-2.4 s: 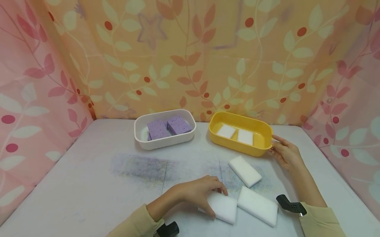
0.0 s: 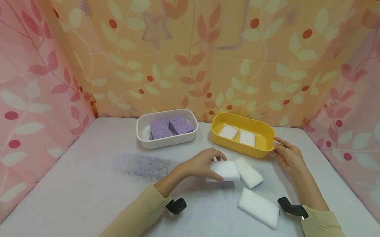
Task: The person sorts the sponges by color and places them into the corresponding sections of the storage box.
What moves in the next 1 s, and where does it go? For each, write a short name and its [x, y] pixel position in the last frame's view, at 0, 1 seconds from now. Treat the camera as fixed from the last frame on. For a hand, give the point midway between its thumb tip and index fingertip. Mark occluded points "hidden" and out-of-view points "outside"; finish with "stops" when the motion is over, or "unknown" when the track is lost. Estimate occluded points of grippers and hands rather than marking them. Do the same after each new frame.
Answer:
white rectangular sponge: [223, 170] [231, 139]
left hand: [224, 171] [231, 143]

